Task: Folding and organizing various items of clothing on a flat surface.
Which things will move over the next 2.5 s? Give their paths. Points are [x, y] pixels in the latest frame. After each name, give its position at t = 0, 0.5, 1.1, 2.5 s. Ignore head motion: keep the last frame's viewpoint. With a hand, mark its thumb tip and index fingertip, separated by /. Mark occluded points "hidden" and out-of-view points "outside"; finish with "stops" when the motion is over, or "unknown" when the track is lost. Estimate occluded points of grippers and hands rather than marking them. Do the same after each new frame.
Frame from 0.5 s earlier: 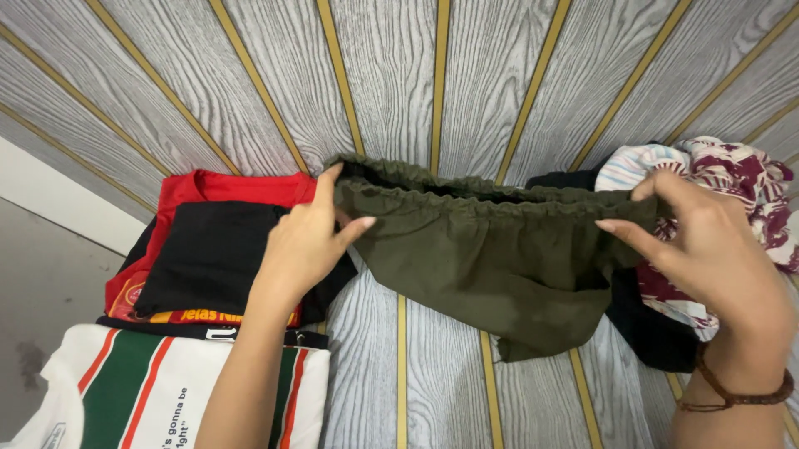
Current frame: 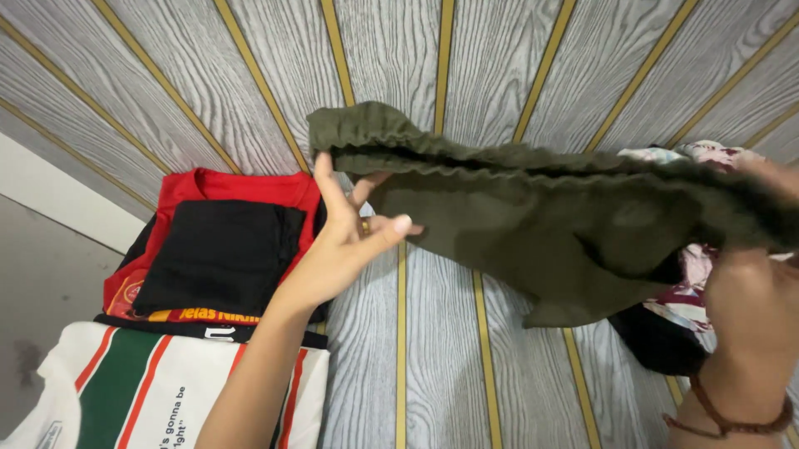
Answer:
olive green shorts: [537, 218] [451, 281] [431, 296] [433, 279]
left hand: [402, 224]/[325, 146] [395, 236]/[310, 163] [369, 255]/[315, 165] [348, 235]/[317, 152]
right hand: [724, 227]/[725, 197] [442, 404]/[413, 370] [520, 234]/[520, 219] [516, 231]/[519, 204]

